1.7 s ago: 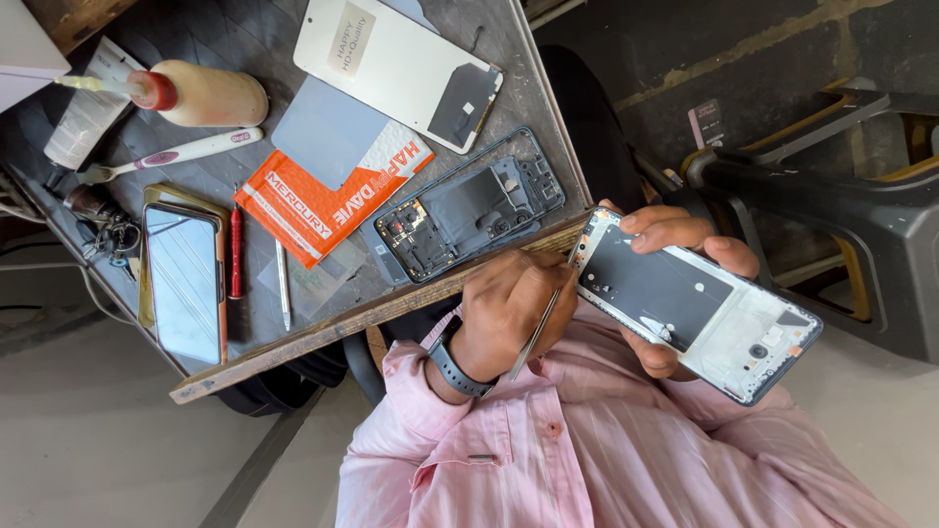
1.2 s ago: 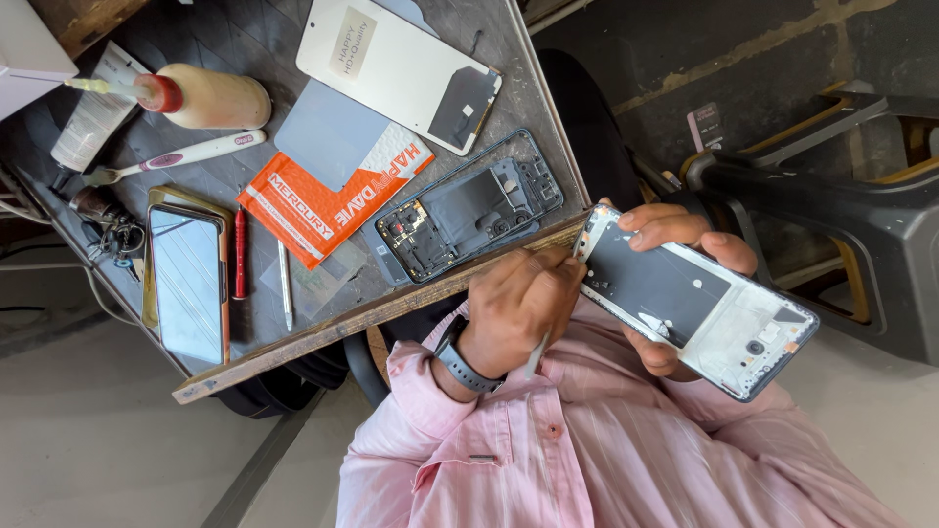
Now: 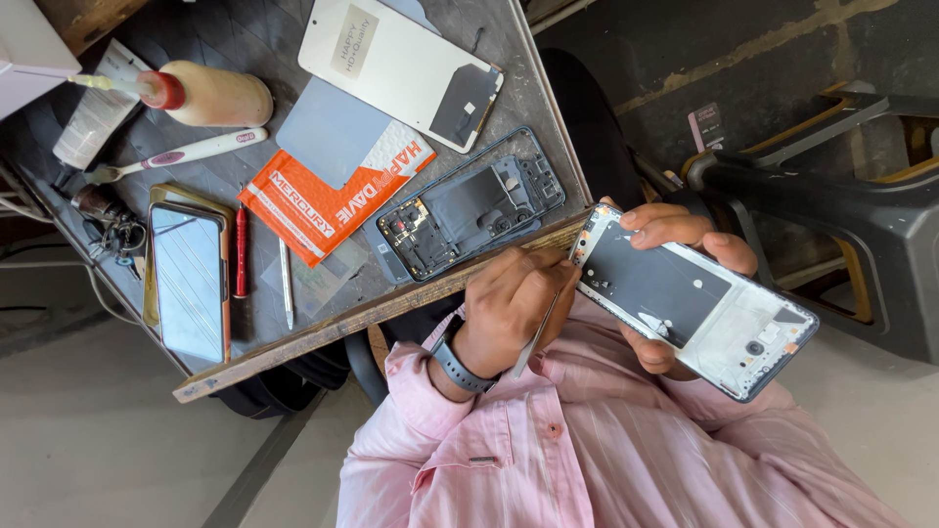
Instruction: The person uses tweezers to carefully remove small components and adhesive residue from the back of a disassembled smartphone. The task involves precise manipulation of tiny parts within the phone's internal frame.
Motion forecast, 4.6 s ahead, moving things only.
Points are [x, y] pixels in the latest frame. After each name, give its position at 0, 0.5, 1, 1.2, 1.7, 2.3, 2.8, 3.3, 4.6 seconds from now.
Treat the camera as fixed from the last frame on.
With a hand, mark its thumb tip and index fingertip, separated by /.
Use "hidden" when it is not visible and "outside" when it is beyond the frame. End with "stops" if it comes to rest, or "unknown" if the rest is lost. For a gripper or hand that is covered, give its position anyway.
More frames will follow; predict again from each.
white smartphone frame with black panel: [691, 301] [694, 300] [690, 292] [695, 287] [700, 282] [698, 287] [704, 289] [708, 288] [713, 270]
metal tweezers: [546, 315] [561, 303] [537, 296] [542, 291] [547, 293] [550, 294] [556, 289] [554, 289] [522, 303]
left hand: [574, 269]/[570, 264] [574, 272]/[580, 260] [568, 268]/[554, 259] [570, 260]/[559, 250] [573, 254]/[567, 249] [577, 251]/[572, 250] [581, 255]/[579, 242] [600, 257]/[580, 249] [561, 277]/[552, 268]
right hand: [646, 363]/[726, 236] [641, 362]/[726, 237] [646, 353]/[731, 227] [662, 358]/[734, 234] [662, 351]/[736, 229] [665, 360]/[741, 235] [670, 366]/[739, 235] [705, 381]/[780, 231] [728, 338]/[723, 191]

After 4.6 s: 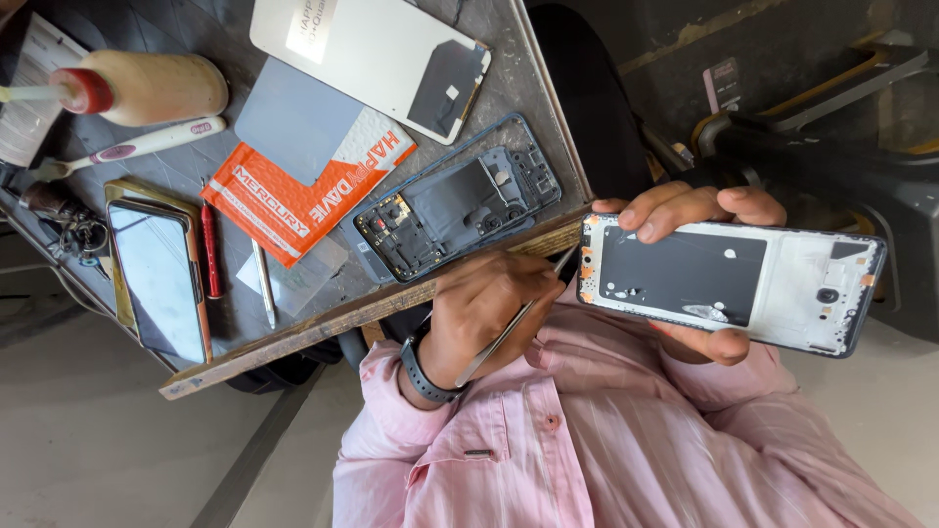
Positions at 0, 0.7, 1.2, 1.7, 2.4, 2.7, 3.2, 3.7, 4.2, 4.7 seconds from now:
white smartphone frame with black panel: [726, 283] [728, 282] [723, 286] [722, 287] [725, 286] [724, 283] [724, 270] [722, 274] [707, 303] [703, 306]
metal tweezers: [518, 317] [527, 318] [538, 312] [546, 312] [555, 306] [538, 304] [538, 302] [531, 308] [535, 313] [539, 315]
left hand: [559, 286]/[550, 281] [562, 287]/[558, 278] [567, 277]/[563, 266] [565, 271]/[570, 260] [573, 263]/[579, 252] [568, 273]/[563, 260] [565, 260]/[565, 250] [561, 270]/[563, 261] stops
right hand: [739, 359]/[742, 194] [731, 360]/[744, 194] [730, 363]/[749, 197] [724, 367]/[746, 200] [724, 361]/[743, 199] [717, 363]/[739, 194] [743, 346]/[733, 182] [735, 354]/[732, 186] [690, 383]/[741, 221] [684, 390]/[748, 226]

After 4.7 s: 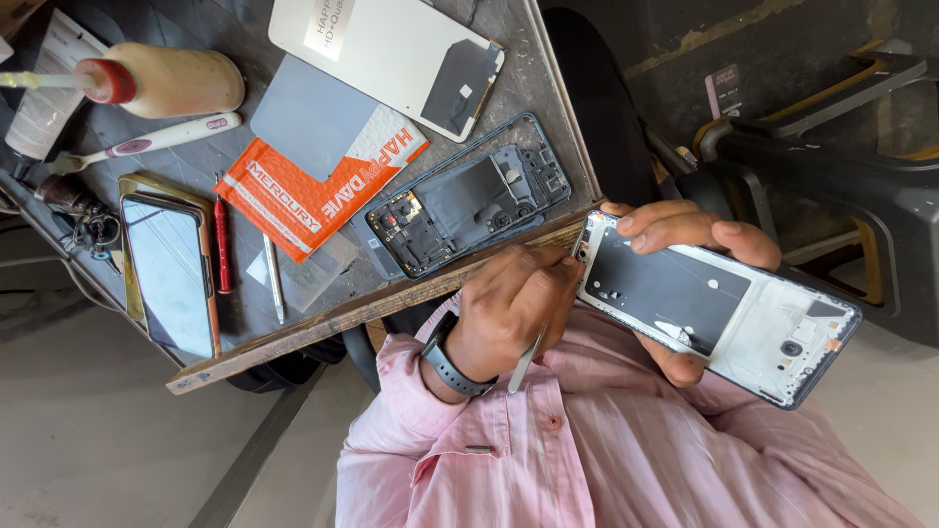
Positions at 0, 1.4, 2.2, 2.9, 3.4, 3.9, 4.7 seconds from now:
right hand: [692, 391]/[757, 228] [663, 388]/[743, 235] [663, 390]/[745, 234] [664, 391]/[743, 233] [664, 396]/[750, 239] [660, 391]/[738, 232] [673, 392]/[749, 232]

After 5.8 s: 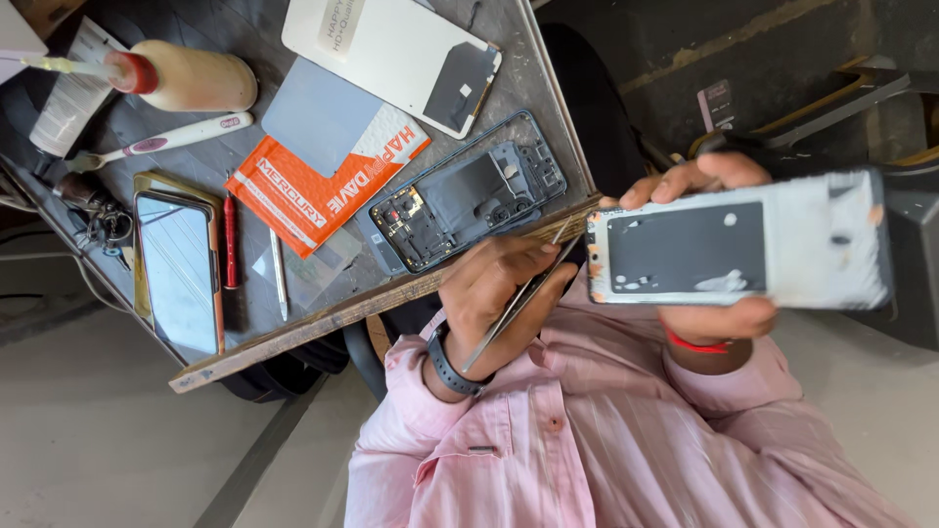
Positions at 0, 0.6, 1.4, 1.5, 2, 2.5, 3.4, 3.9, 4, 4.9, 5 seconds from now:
white smartphone frame with black panel: [734, 246] [728, 242] [708, 273] [705, 281] [697, 301] [711, 273] [710, 270] [705, 262] [707, 265] stops
metal tweezers: [521, 298] [515, 306] [520, 319] [523, 318] [537, 322] [533, 313] [527, 312] [510, 306] [513, 304] [532, 317] [534, 316]
left hand: [568, 273]/[545, 259] [544, 302]/[536, 269] [535, 301]/[542, 289] [538, 300]/[542, 288] [554, 290]/[550, 286] [557, 287]/[557, 275] [549, 286]/[547, 279] [532, 286]/[530, 279] [531, 284]/[531, 274] [551, 286]/[552, 276] [556, 285]/[554, 274]
right hand: [761, 320]/[707, 170] [806, 302]/[692, 184] [754, 344]/[691, 196] [746, 356]/[697, 197] [718, 372]/[701, 205] [757, 340]/[693, 193] [758, 338]/[694, 191] [758, 326]/[686, 188] [756, 334]/[686, 189] [766, 326]/[688, 194] [770, 327]/[690, 194]

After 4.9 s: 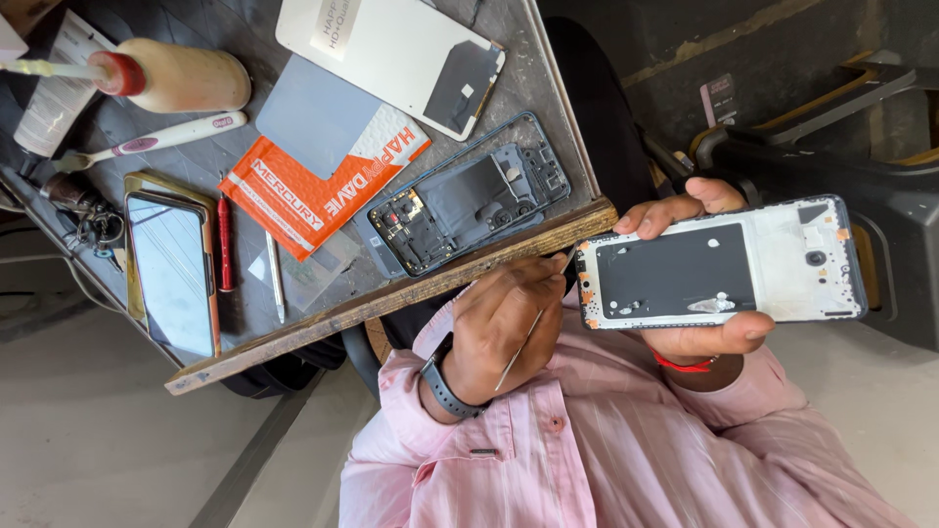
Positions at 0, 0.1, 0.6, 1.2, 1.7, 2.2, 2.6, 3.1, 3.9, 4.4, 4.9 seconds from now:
white smartphone frame with black panel: [719, 264] [721, 265] [721, 262] [718, 263] [721, 260] [719, 260] [722, 256] [720, 244] [720, 244] [734, 308] [677, 364]
metal tweezers: [536, 321] [537, 319] [519, 313] [527, 312] [527, 313] [524, 313] [525, 313] [519, 301] [520, 304] [477, 351] [542, 362]
left hand: [555, 289]/[556, 279] [560, 287]/[558, 277] [541, 293]/[542, 287] [552, 289]/[550, 280] [551, 290]/[549, 281] [548, 289]/[544, 282] [549, 288]/[548, 282] [543, 283]/[541, 277] [547, 282]/[542, 275] [541, 328]/[529, 303] [543, 333]/[539, 320]
right hand: [775, 331]/[695, 194] [780, 332]/[697, 194] [784, 326]/[694, 191] [778, 328]/[694, 191] [784, 325]/[694, 191] [782, 322]/[694, 189] [790, 316]/[692, 186] [795, 292]/[683, 183] [799, 298]/[687, 184] [831, 401]/[689, 233] [687, 463]/[623, 271]

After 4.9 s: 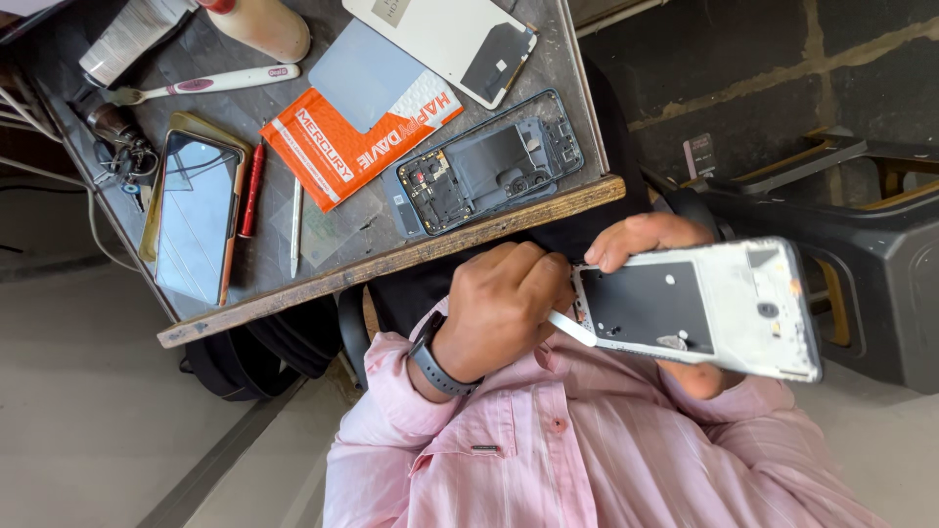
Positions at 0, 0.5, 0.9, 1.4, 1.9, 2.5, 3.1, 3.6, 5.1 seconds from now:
white smartphone frame with black panel: [693, 308] [722, 248] [671, 270] [680, 266] [733, 183] [718, 192] [719, 197] [733, 166] [724, 157]
metal tweezers: [558, 321] [487, 310] [441, 304] [483, 303] [532, 282] [534, 272] [531, 269] [522, 254] [524, 259]
left hand: [559, 296]/[559, 277] [532, 270]/[525, 284] [413, 311]/[456, 270] [490, 345]/[504, 282] [555, 274]/[535, 255] [553, 265]/[539, 256] [549, 265]/[539, 248] [543, 251]/[534, 232] [542, 262]/[539, 241]
right hand: [701, 401]/[645, 227] [794, 325]/[663, 183] [753, 303]/[588, 235] [772, 271]/[625, 187] [829, 198]/[716, 113] [798, 217]/[691, 148] [799, 229]/[699, 150] [819, 195]/[729, 105] [813, 179]/[680, 103]

